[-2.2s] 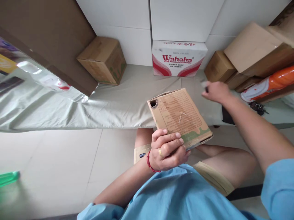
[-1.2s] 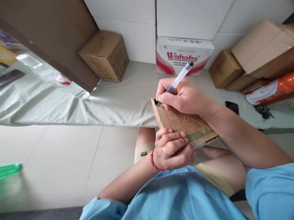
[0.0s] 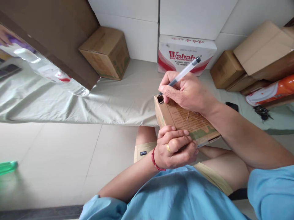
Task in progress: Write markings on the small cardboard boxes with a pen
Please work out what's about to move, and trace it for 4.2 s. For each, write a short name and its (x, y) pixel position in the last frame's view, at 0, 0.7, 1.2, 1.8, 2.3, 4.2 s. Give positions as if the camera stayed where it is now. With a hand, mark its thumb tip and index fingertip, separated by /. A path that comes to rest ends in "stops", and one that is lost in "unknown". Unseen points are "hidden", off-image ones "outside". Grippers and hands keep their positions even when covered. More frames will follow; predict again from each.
cardboard box with green print: (187, 123) (187, 124) (187, 123) (186, 123) (185, 117) (187, 116)
black and clear pen: (180, 76) (177, 75) (182, 69) (182, 70) hidden hidden
left hand: (195, 144)/(196, 149) (194, 143)/(195, 148) (194, 144)/(195, 149) (195, 144)/(195, 148) (183, 148)/(196, 146) (186, 145)/(183, 134)

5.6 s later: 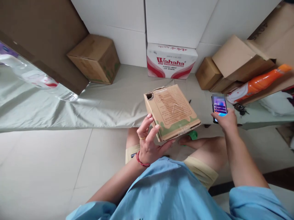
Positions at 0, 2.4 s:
cardboard box with green print: (171, 113) (78, 84)
left hand: (174, 140)/(160, 127) (91, 97)/(59, 82)
right hand: (211, 113)/(222, 110) (188, 129)/(184, 129)

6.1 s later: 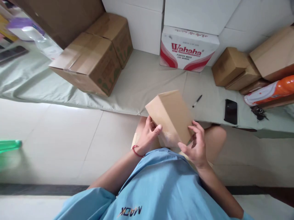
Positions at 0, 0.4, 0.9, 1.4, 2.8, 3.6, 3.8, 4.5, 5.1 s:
plain tan cardboard box: (170, 119) (164, 116) (173, 125) (186, 125) (192, 135) (170, 120) (159, 112) (158, 111) (158, 111)
black and clear pen: (197, 101) (197, 101) (197, 101) (197, 101) (197, 101) (197, 101) (195, 99) (203, 109) (196, 108)
left hand: (162, 124)/(159, 114) (151, 119)/(155, 117) (149, 124)/(156, 121) (172, 146)/(161, 110) (169, 140)/(169, 114) unknown
right hand: (177, 142)/(188, 128) (187, 150)/(192, 134) (199, 139)/(196, 139) (208, 139)/(198, 137) (218, 143)/(212, 127) (198, 104)/(195, 100) (201, 101)/(199, 100) (194, 109)/(193, 111) (186, 109)/(186, 112)

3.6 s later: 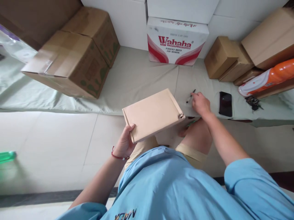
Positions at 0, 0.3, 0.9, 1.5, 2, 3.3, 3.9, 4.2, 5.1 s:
plain tan cardboard box: (155, 117) (147, 113) stops
black and clear pen: (191, 96) (189, 94) (193, 104) (186, 104) (186, 104) (189, 103) (187, 107) (191, 109) (196, 98)
right hand: (192, 99)/(189, 95) (195, 95)/(193, 95) (184, 105)/(184, 107) (176, 105)/(177, 109) (177, 105)/(178, 109) (179, 105)/(179, 108) (178, 107)/(178, 110) (180, 107)/(180, 110) (197, 101)/(197, 94)

